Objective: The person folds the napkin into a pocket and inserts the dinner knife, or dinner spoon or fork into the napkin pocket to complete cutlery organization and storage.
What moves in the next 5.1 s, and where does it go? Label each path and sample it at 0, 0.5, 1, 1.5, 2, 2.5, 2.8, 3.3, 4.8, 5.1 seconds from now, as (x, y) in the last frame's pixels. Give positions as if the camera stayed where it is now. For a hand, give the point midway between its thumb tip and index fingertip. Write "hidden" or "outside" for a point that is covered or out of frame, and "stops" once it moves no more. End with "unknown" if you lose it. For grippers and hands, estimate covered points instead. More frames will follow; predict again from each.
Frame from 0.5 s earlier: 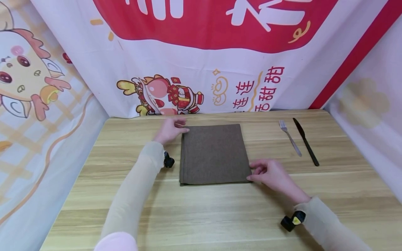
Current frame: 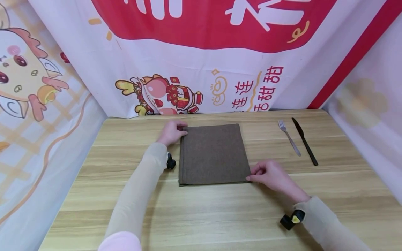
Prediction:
left hand: (185, 128) (185, 131) (180, 133) (178, 148) (177, 167) (180, 177) (180, 180) (178, 179) (225, 158) (232, 163)
right hand: (246, 176) (246, 175) (252, 162) (256, 147) (250, 134) (240, 120) (235, 118) (233, 123) (252, 155) (249, 163)

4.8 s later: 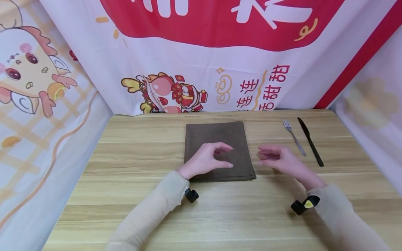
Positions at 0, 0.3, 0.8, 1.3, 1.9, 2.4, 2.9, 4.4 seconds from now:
brown cloth napkin: (218, 147) (218, 147) (218, 149) (217, 149) (217, 148) (217, 149) (218, 149) (221, 155)
left hand: (229, 157) (235, 162) (239, 173) (240, 172) (242, 169) (240, 166) (240, 165) (212, 136)
right hand: (256, 155) (253, 162) (252, 169) (246, 171) (245, 170) (245, 170) (246, 171) (252, 175)

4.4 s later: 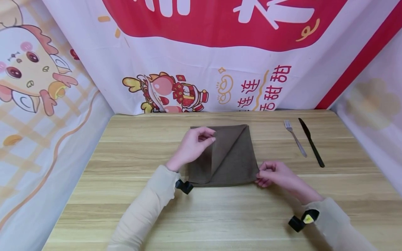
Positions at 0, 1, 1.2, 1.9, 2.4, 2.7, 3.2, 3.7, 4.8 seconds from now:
left hand: (213, 136) (195, 117) (193, 116) (189, 127) (185, 125) (184, 135) (187, 169) (185, 182) (180, 189)
right hand: (253, 175) (254, 177) (254, 178) (253, 175) (261, 148) (261, 130) (252, 119) (240, 123) (242, 128)

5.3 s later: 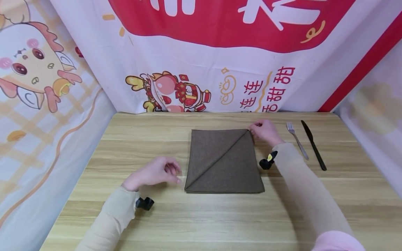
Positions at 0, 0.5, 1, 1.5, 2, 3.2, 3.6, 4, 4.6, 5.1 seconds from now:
brown cloth napkin: (224, 160) (223, 160) (223, 160) (223, 160) (223, 160) (225, 160) (225, 160) (226, 158) (224, 154) (203, 146)
left hand: (178, 177) (180, 147) (184, 126) (186, 118) (191, 129) (192, 133) (192, 132) (192, 130) (194, 121) (184, 106)
right hand: (247, 127) (244, 125) (229, 136) (203, 161) (187, 184) (184, 185) (185, 183) (192, 179) (205, 180) (201, 175)

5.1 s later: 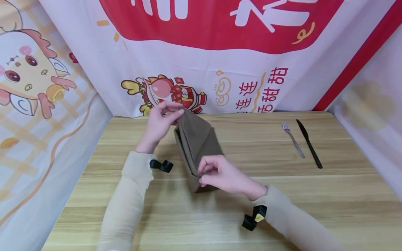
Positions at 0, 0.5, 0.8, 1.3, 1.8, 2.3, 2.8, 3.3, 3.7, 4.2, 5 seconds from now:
brown cloth napkin: (200, 148) (187, 148) (202, 154) (219, 155) (224, 154) (224, 154) (225, 155) (223, 155) (225, 157) stops
left hand: (179, 108) (172, 87) (192, 102) (215, 111) (228, 115) (233, 116) (220, 120) (193, 126) (192, 131) (191, 134) (187, 136)
right hand: (198, 177) (205, 169) (221, 169) (247, 170) (252, 170) (253, 174) (256, 175) (257, 172) (258, 171) (259, 175) (261, 172)

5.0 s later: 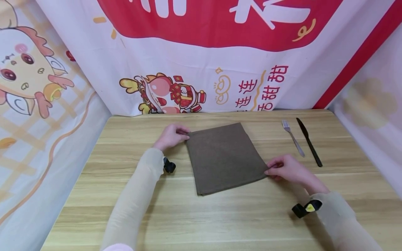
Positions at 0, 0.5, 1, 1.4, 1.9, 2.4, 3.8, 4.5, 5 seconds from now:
left hand: (187, 135) (184, 139) (182, 155) (185, 168) (191, 181) (192, 174) (195, 180) (194, 167) (188, 158)
right hand: (261, 171) (263, 163) (261, 143) (255, 131) (246, 126) (247, 126) (256, 173) (250, 181) (249, 180)

